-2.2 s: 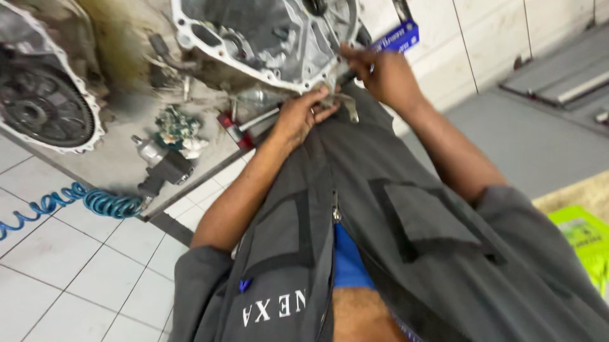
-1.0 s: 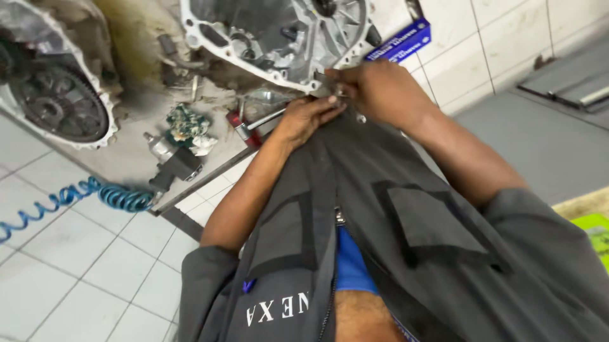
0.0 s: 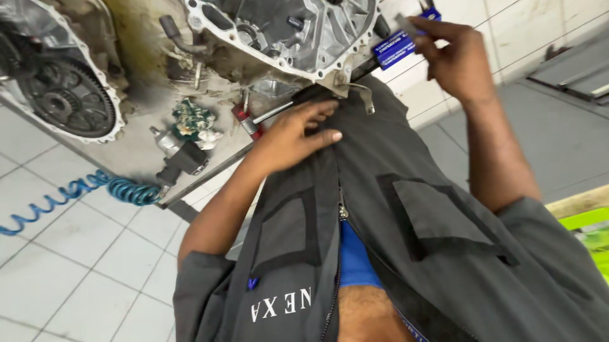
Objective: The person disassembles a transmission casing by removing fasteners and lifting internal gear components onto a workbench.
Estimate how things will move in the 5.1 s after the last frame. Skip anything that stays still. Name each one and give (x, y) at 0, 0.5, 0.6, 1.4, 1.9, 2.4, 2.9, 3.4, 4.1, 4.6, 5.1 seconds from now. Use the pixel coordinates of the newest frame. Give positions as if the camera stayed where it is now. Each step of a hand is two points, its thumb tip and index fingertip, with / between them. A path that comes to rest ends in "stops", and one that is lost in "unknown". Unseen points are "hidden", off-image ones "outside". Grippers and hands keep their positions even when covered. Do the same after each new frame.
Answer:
hollow aluminium transmission casing half: (281, 33) (266, 25) (261, 28) (264, 52) (269, 42) (268, 50) (276, 54) (273, 56) (269, 59) (271, 55) (266, 48)
flat metal scraper with dark handle: (423, 43) (417, 55) (419, 57) (426, 58) (337, 75) (340, 63) (341, 90) (335, 100) (332, 82) (342, 96) (344, 100)
left hand: (335, 138)/(333, 107) (308, 55)/(306, 47) (307, 66)/(302, 53) (192, 19)/(191, 20) (186, 6)/(168, 2) (202, 12)/(183, 11) (213, 33)/(192, 9) (213, 50)/(179, 21) (212, 48)/(179, 24) (210, 40)/(177, 15) (228, 42)/(197, 8)
right hand: (416, 40)/(413, 20) (414, 55)/(409, 37) (417, 57)/(412, 38) (423, 55)/(424, 59) (339, 70)/(329, 54) (334, 77)/(325, 65) (335, 87)/(343, 76) (326, 105)/(316, 90) (326, 95)/(335, 101) (332, 92)/(326, 74) (331, 106)/(323, 84)

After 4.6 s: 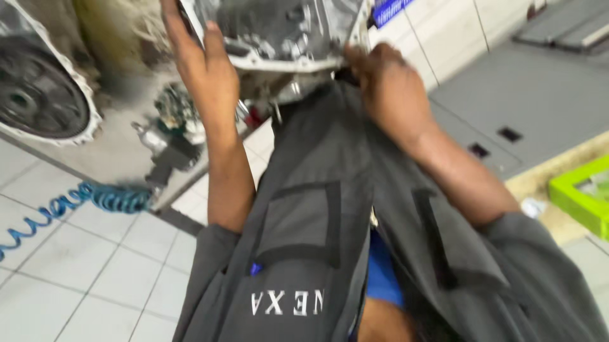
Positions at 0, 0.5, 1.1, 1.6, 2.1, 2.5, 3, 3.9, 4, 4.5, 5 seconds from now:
hollow aluminium transmission casing half: (278, 30) (279, 22) (254, 27) (263, 39) (257, 30) (265, 27) (249, 26) (245, 36) (244, 37) (250, 33) (257, 35)
flat metal scraper with dark handle: (366, 66) (372, 71) (413, 61) (422, 54) (406, 50) (373, 70) (381, 76) (420, 59) (421, 58) (430, 58) (372, 88)
left hand: (210, 22)/outside (236, 22)/outside (304, 33)/(297, 33) outside/(262, 1) (318, 71)/(306, 28) (320, 68)/(314, 25) (325, 73)/(321, 31) (342, 41)/(339, 46) (339, 47)/(336, 50) (336, 47)/(328, 41) (206, 5)/outside
right hand: (356, 63)/(346, 44) (356, 80)/(347, 56) (407, 53)/(407, 32) (414, 44)/(414, 23) (401, 47)/(393, 26) (376, 73)/(355, 47) (374, 83)/(348, 58) (414, 58)/(408, 38) (417, 56)/(410, 38) (420, 55)/(418, 36) (362, 95)/(354, 70)

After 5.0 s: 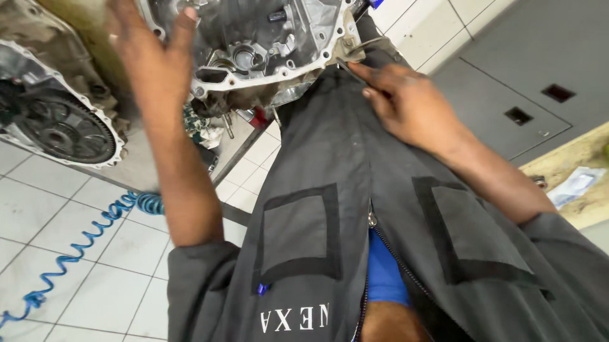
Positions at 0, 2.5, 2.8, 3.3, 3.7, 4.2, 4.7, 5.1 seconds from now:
hollow aluminium transmission casing half: (252, 36) (240, 43) (245, 45) (244, 39) (247, 35) (244, 30) (238, 24) (239, 24)
flat metal scraper with dark handle: (376, 85) (355, 65) (361, 52) (354, 72) (352, 78) (347, 75) (342, 50) (340, 55)
left hand: (196, 11)/outside (188, 15)/(163, 2) (188, 21)/(169, 7) (189, 18)/(168, 3) (189, 19)/outside (182, 13)/outside (176, 11)/outside (175, 10)/outside
right hand: (365, 93)/(356, 67) (350, 68)/(319, 48) (353, 62)/(320, 40) (356, 81)/(324, 51) (350, 90)/(329, 59) (343, 79)/(332, 48) (344, 67)/(327, 32) (338, 69)/(320, 39)

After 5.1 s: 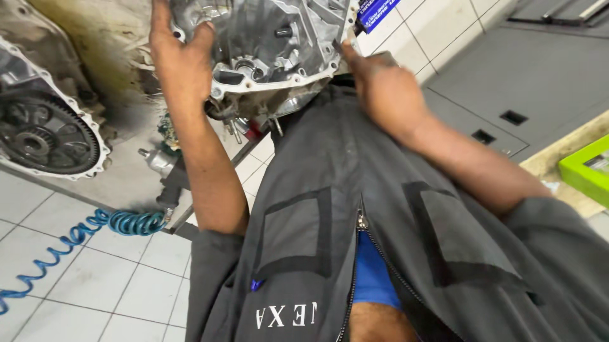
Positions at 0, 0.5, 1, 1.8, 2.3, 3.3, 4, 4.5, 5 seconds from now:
hollow aluminium transmission casing half: (265, 40) (268, 39) (264, 40) (275, 45) (278, 51) hidden (243, 88) (255, 84) (253, 82)
flat metal scraper with dark handle: (360, 66) (365, 83) (364, 82) (380, 74) (381, 75) (387, 62) (327, 56) (344, 46) (352, 55)
left hand: (208, 24)/outside (185, 26)/outside (180, 18)/outside (206, 76)/(211, 65) (210, 86)/(213, 75) unknown
right hand: (357, 80)/(342, 53) (358, 81)/(349, 52) (355, 85)/(347, 57) (379, 77)/(372, 57) (378, 76)/(371, 53) (362, 73)/(370, 45) (337, 62)/(321, 36) (345, 48)/(329, 31) (349, 65)/(317, 55)

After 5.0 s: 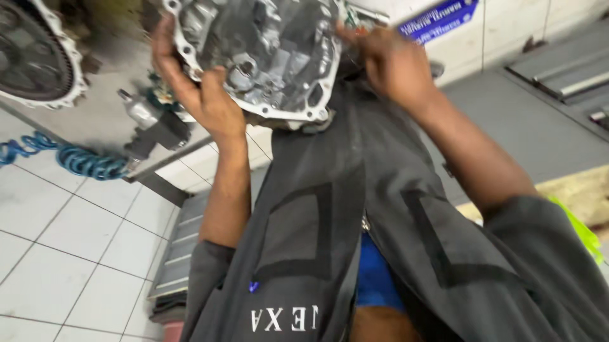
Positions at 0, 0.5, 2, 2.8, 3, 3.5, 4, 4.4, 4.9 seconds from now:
hollow aluminium transmission casing half: (259, 52) (252, 52) (254, 14) (275, 30) (274, 27) (270, 29) (271, 13) (270, 11) (277, 23)
flat metal scraper with dark handle: (376, 46) (388, 55) (433, 38) (389, 4) (383, 3) (374, 7) (370, 27) (368, 21) (371, 10)
left hand: (214, 69)/(169, 21) (210, 68)/(164, 20) (339, 58)/(323, 51) (266, 44)/(257, 70) (258, 55)/(254, 77) (254, 61)/(250, 82) (255, 60)/(254, 82) (254, 61)/(253, 80) (257, 66)/(258, 84)
right hand: (369, 56)/(338, 36) (365, 68)/(324, 51) (422, 33)/(414, 4) (374, 10)/(359, 1) (375, 9)/outside (373, 20)/(367, 22) (371, 20)/(358, 13) (363, 19)/outside (360, 21)/outside

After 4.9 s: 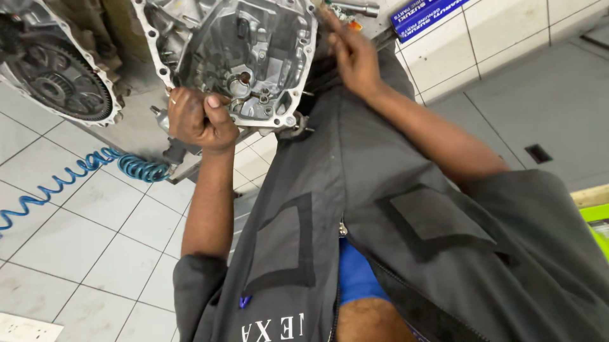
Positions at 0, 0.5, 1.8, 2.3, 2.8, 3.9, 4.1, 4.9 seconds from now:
hollow aluminium transmission casing half: (233, 55) (235, 63) (231, 71) (222, 59) (242, 58) (229, 81) (229, 81) (249, 62)
flat metal scraper with dark handle: (338, 33) (359, 33) (329, 83) (326, 97) (366, 55) (432, 14) (465, 11) (398, 16)
left hand: (209, 90)/(220, 102) (211, 91)/(222, 103) (223, 79)/(229, 93) (213, 73)/(220, 89) (287, 93)/(268, 83) (202, 130)/(174, 98) (247, 126)/(177, 66) (299, 85)/(234, 61)
right hand: (330, 43)/(325, 14) (340, 51)/(313, 36) (327, 102)/(297, 75) (328, 109)/(298, 86) (348, 73)/(349, 39) (405, 12)/(412, 18) (451, 28)/outside (397, 25)/outside

